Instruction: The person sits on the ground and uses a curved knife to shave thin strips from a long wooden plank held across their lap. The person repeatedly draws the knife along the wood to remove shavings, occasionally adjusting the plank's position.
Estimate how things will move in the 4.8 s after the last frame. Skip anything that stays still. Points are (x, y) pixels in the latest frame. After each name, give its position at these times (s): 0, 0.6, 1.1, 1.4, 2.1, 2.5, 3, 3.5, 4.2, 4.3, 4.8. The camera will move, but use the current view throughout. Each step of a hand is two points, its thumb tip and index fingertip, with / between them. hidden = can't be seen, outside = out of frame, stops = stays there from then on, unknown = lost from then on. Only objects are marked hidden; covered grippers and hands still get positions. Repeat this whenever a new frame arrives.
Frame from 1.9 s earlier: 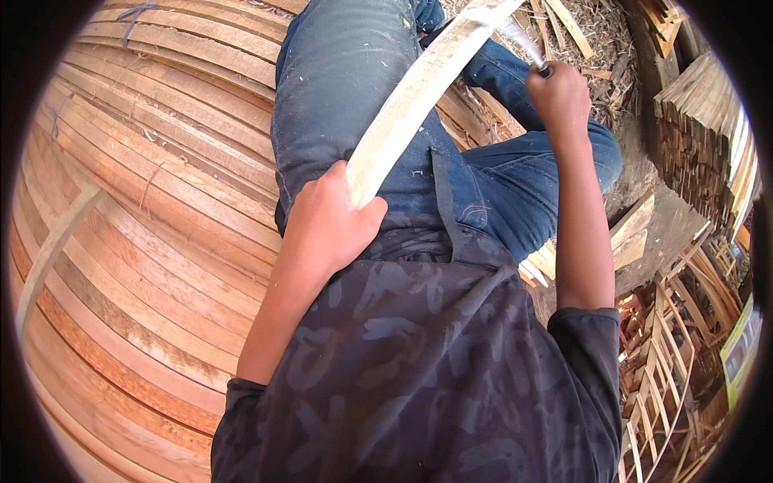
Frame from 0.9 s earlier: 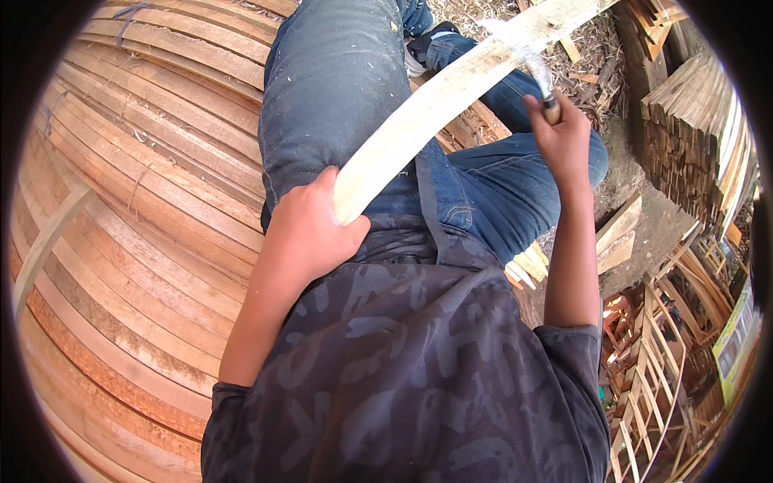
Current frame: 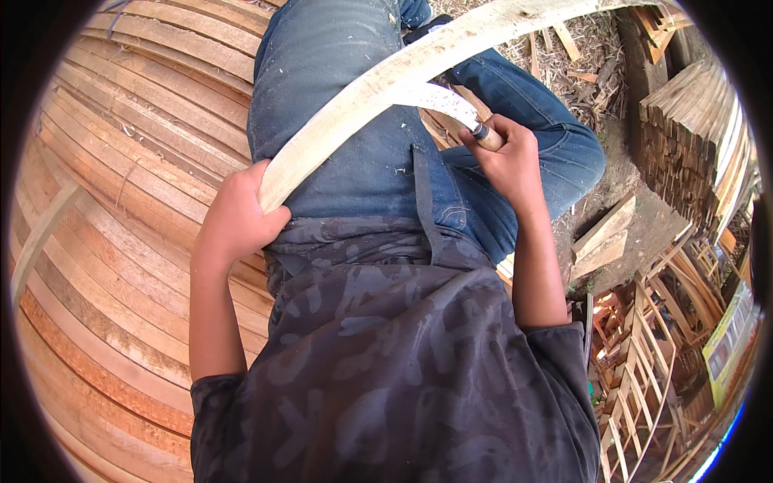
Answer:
long pale wooden plank: (417, 63) (417, 67) (413, 63) (409, 63) (404, 61) (384, 67) (375, 68) (354, 75) (356, 71) (363, 66) (350, 72)
curved knife with wooden handle: (449, 104) (432, 126) (419, 117) (447, 91) (437, 100) (506, 55) (551, 48) (423, 78) (425, 58) (533, 28) (455, 44)
left hand: (278, 207)/(275, 182) (275, 201)/(275, 180) (271, 198)/(274, 184) (271, 199)/(272, 189) (269, 195)/(266, 188) (267, 194)/(264, 188) (262, 192)/(259, 184) (258, 189)/(260, 185) (273, 182)/(273, 187) stops
right hand: (463, 137)/(480, 141) (459, 158)/(470, 147) (453, 131)/(468, 135) (454, 128)/(467, 129) (466, 112)/(480, 120) (459, 104)/(469, 112) (477, 92)/(483, 98) (438, 123)/(455, 116) (454, 103)/(470, 102) (477, 83)/(489, 83) (465, 94)/(477, 80)

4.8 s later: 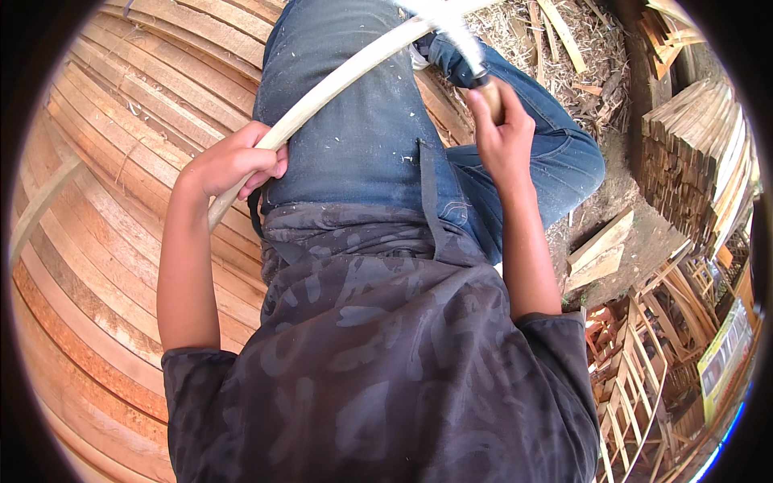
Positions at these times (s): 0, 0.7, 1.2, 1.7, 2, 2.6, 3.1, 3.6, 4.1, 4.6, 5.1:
long pale wooden plank: (360, 63) (364, 64) (367, 64) (371, 62) (370, 62) (362, 62) (366, 59) (378, 52) (382, 44) (389, 46) (387, 38)
curved knife with wooden handle: (464, 43) (491, 34) (510, 31) (517, 30) (515, 29) (406, 78) (397, 75) (424, 48) (424, 60) (437, 39) (427, 44)
right hand: (470, 92)/(483, 80) (474, 88)/(491, 75) (482, 74)/(495, 68) (485, 71)/(498, 74) (484, 68)/(498, 72) (460, 83)/(477, 74) (463, 64)/(479, 67) (479, 60)/(494, 67) (452, 86)/(476, 78) (464, 70)/(481, 72) (492, 48)/(505, 62)

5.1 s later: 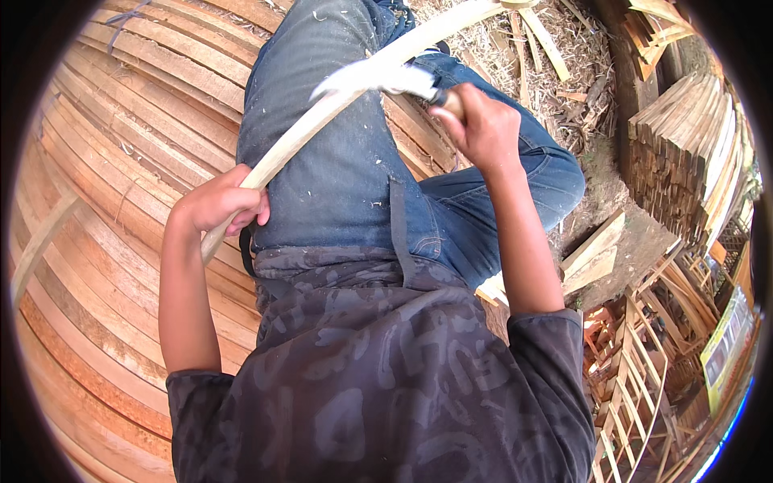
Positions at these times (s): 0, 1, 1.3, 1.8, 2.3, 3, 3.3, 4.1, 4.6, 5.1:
long pale wooden plank: (360, 78) (385, 81) (406, 83) (407, 82) (414, 79) (409, 79) (406, 82) (372, 99) (373, 93) (375, 91)
curved knife with wooden handle: (401, 78) (468, 94) (452, 80) (428, 111) (469, 102) (452, 108) (552, 85) (506, 118) (657, 144) (486, 116)
left hand: (254, 203)/(256, 207) (269, 208)/(258, 217) (290, 205)/(262, 213) (301, 198)/(268, 208) (307, 194)/(272, 207) (306, 192)/(275, 209) (306, 194)/(276, 204) (295, 227)/(275, 213) (305, 217)/(276, 211) (301, 217)/(276, 207)
right hand: (465, 79)/(480, 90) (451, 126)/(460, 134) (457, 131)/(467, 127) (439, 150)/(452, 139) (481, 138)/(498, 133) (479, 133)/(492, 135) (522, 120)/(517, 134) (482, 157)/(476, 153) (576, 230)/(608, 200) (502, 183)/(505, 157)

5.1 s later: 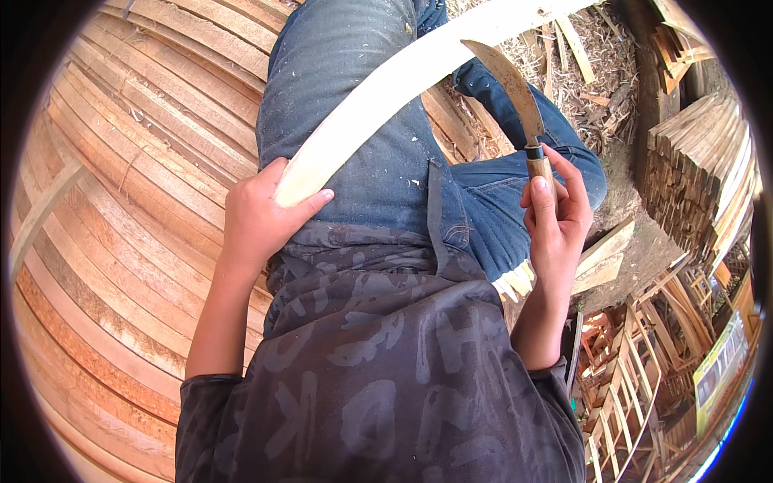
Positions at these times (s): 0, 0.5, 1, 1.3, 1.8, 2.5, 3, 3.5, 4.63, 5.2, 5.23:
long pale wooden plank: (411, 70) (428, 63) (429, 61) (431, 62) (431, 61) (407, 75) (400, 83) (403, 80) (419, 82) stops
curved knife with wooden handle: (525, 109) (601, 112) (549, 102) (544, 104) (543, 103) (517, 93) (395, 102) (482, 40) (491, 51) (484, 68) (491, 60)
left hand: (322, 193)/(295, 181) (332, 190)/(295, 186) (330, 191)/(295, 183) (331, 191)/(299, 179) (330, 189)/(302, 178) (319, 191)/(292, 195) (313, 198)/(293, 199) (316, 196)/(297, 200) (313, 202)/(306, 190) stops
right hand: (536, 178)/(540, 152) (591, 197)/(604, 174) (547, 169)/(557, 147) (568, 166)/(555, 149) (549, 171)/(558, 148) (508, 141)/(512, 141) (416, 132)/(450, 153) (479, 66)/(511, 102) (496, 71)/(541, 110) (497, 87)/(533, 123) (496, 86)/(532, 122)

